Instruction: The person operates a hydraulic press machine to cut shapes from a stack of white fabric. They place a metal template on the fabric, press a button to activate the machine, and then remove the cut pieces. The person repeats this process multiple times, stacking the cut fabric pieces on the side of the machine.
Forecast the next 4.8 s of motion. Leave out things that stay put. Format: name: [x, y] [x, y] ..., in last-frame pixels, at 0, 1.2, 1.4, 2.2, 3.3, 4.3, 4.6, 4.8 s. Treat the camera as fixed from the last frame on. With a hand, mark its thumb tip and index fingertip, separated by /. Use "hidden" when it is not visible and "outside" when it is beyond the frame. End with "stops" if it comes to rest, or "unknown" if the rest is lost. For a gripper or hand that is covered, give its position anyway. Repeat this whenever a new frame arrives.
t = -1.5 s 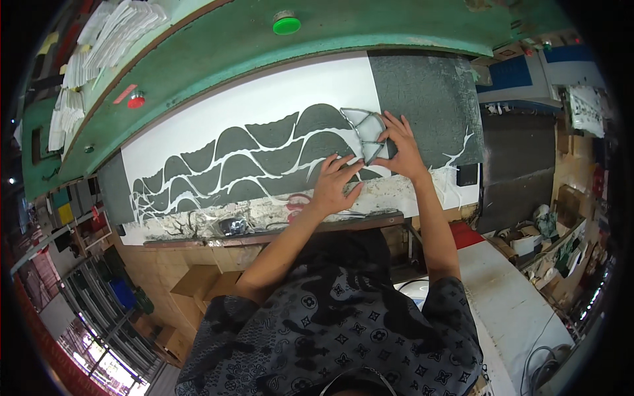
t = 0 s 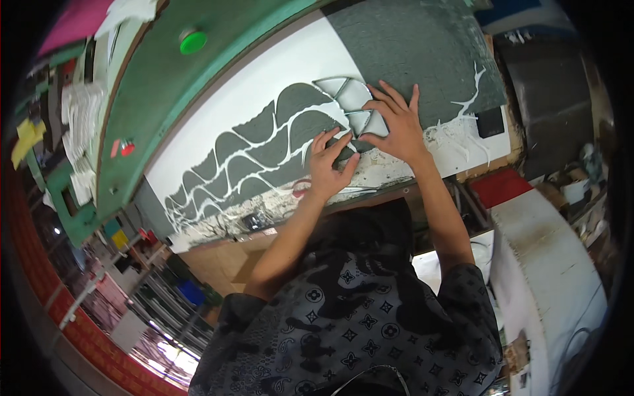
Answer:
green metal cutting die: [355, 105] [350, 102] [338, 110] hidden hidden [247, 147] [300, 197] [282, 226]
sliding press table with gray cutting board: [292, 183] [292, 183] [292, 183] [299, 158] [288, 142] [286, 180] stops
small bunch of white fabric cutouts: hidden hidden hidden hidden hidden [252, 134] [309, 201] [286, 220]
left hand: [356, 157]/[349, 136] [360, 151]/[354, 133] [318, 127]/[301, 112] [293, 156]/[209, 172] [273, 146]/[209, 147] [252, 147]/[237, 106] [318, 226]/[265, 172] [298, 236]/[252, 202]
right hand: [364, 136]/[367, 108] [370, 137]/[380, 99] [370, 153]/[385, 115] [374, 191]/[377, 176] [375, 181]/[375, 169] [374, 130]/[384, 125] [321, 174]/[294, 176] [302, 209]/[281, 207]

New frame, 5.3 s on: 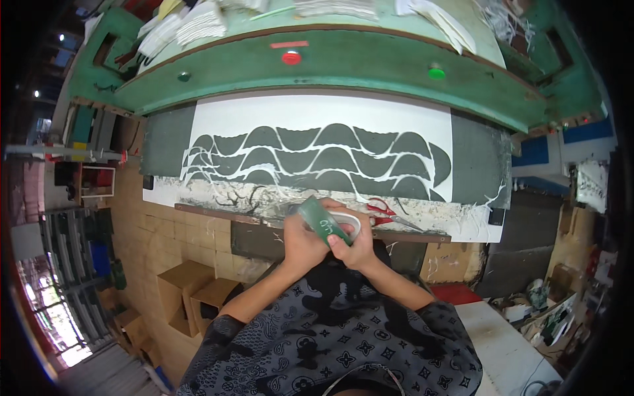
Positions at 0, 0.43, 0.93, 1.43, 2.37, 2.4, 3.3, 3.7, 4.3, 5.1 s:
green metal cutting die: [325, 222] [254, 215] [176, 177] [170, 164] [163, 168] stops
small bunch of white fabric cutouts: [342, 220] [288, 220] [432, 231] [354, 226] [437, 27] [439, 26] [443, 28] [452, 34] [465, 32] [465, 32]
stack of curved white fabric pieces: [444, 24] [444, 24] [444, 24] [444, 24] [442, 35] [444, 36] [447, 27] [454, 35] stops
left hand: [340, 227]/[337, 209] [259, 255]/[255, 201] [192, 195]/[194, 172] [180, 167]/[161, 162] [255, 88]/[242, 69] [270, 76]/[257, 54] [438, 27]/[437, 8] [440, 32]/[433, 10] [228, 213]/[225, 210] [228, 211]/[228, 211]
right hand: [326, 240]/[320, 217] [260, 219]/[264, 199] [431, 224]/[426, 214] [349, 227]/[361, 217] [439, 39]/[448, 21] [442, 39]/[450, 21] [449, 42]/[462, 22] [477, 39]/[482, 32] [300, 231]/[306, 219] [370, 225]/[389, 222]

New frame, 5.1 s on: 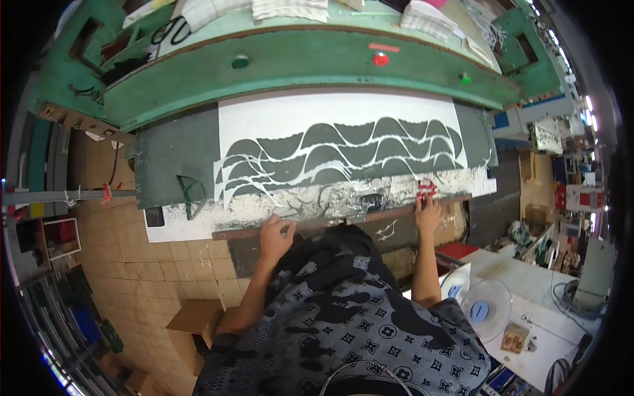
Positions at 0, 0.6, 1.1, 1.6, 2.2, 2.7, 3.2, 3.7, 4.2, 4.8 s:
green metal cutting die: [191, 196] [191, 196] [191, 196] [191, 196] [191, 196] [191, 196] [199, 199] [199, 161] [254, 168] [252, 169]
layered white fabric sheet: [342, 109] [345, 113] [340, 120] [343, 139] [337, 135] [331, 129] [324, 129] [340, 124] stops
left hand: [295, 224]/[291, 224] [267, 134]/[268, 141] [266, 133]/[265, 150] [277, 165]/[278, 179] [233, 188]/[210, 180] [181, 212]/[180, 210] [192, 200]/[204, 179] [193, 173]/[188, 148] [241, 180]/[231, 163] [237, 186]/[221, 168]
right hand: [415, 200]/[427, 194] [439, 116]/[431, 120] [422, 121]/[423, 132] [431, 149]/[433, 157] [425, 166]/[437, 156] [258, 181]/[259, 160] [246, 227]/[238, 211] [257, 174]/[264, 141] [269, 176]/[270, 154] [275, 177]/[275, 161]

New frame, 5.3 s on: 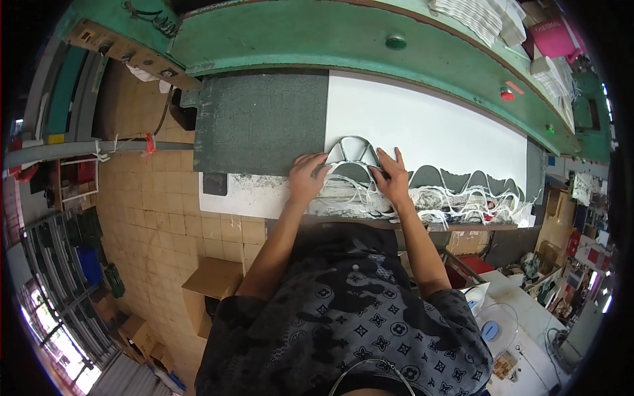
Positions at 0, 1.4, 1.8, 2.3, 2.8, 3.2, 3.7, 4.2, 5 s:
green metal cutting die: [353, 154] hidden hidden hidden [335, 123] [348, 131] [347, 127] hidden hidden
sliding press table with gray cutting board: [401, 193] [398, 150] [389, 150] [392, 146] [416, 174] [478, 219] stops
left hand: [330, 166]/[326, 155] [302, 188]/[290, 175] [302, 186]/[290, 173] [302, 167]/[286, 164] [293, 132]/[288, 122] [333, 138]/[346, 115] [333, 134]/[341, 111] [381, 176]/[391, 159] [367, 169]/[379, 147]
right hand: [372, 169]/[376, 154] [342, 141]/[353, 140] [352, 200]/[371, 179] [362, 179]/[374, 166] [348, 215]/[361, 201] [391, 244]/[405, 239] [395, 271]/[409, 263] [428, 305]/[432, 306] [384, 287]/[392, 286]

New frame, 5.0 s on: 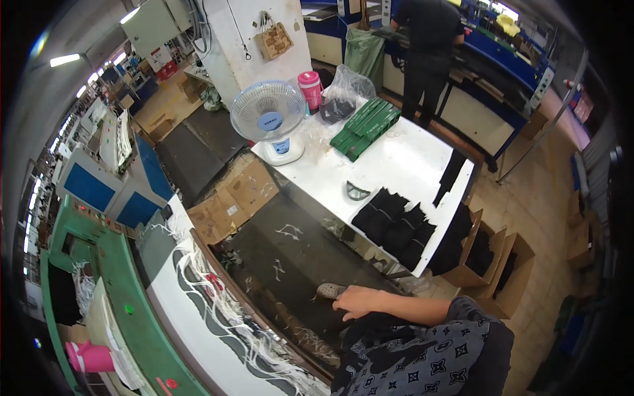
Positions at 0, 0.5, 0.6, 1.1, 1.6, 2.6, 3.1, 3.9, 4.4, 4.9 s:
green metal cutting die: hidden hidden hidden [311, 276] [308, 277] [306, 282] outside [275, 393] stops
left hand: [298, 394]/outside outside outside [306, 276]/[295, 276] [290, 284]/[308, 279] [326, 287]/[298, 285] [286, 395]/outside [290, 391]/outside [290, 389]/outside [291, 390]/outside
right hand: [345, 320]/[338, 308] [336, 329]/[324, 318] [327, 331]/[313, 320] [345, 292]/[310, 270] [326, 279]/[305, 270] [306, 281]/[302, 283] [304, 323]/[292, 320] [285, 381]/[265, 380] stops

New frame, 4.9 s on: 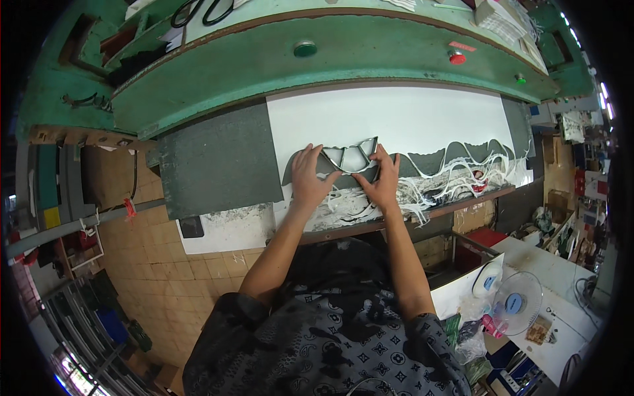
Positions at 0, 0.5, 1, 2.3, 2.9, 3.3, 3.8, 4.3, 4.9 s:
green metal cutting die: [351, 158] [350, 158] [350, 155] hidden hidden [340, 120] [363, 155] [420, 207] [449, 314]
sliding press table with gray cutting board: [386, 190] [386, 190] [386, 190] [423, 105] [458, 145] [460, 186] stops
left hand: [338, 173]/[321, 146] [338, 173]/[320, 145] [313, 158]/[293, 141] [289, 145]/[285, 133] [320, 139]/[312, 116] [336, 141]/[330, 118] [359, 174]/[351, 148] [407, 226]/[419, 204] [442, 337]/[456, 322]
right hand: [354, 175]/[372, 154] [354, 175]/[371, 157] [360, 177]/[379, 156] [305, 152]/[312, 134] [316, 182]/[324, 160] [329, 200]/[334, 191] [331, 198]/[334, 186] [434, 222]/[432, 206] [452, 333]/[457, 321]

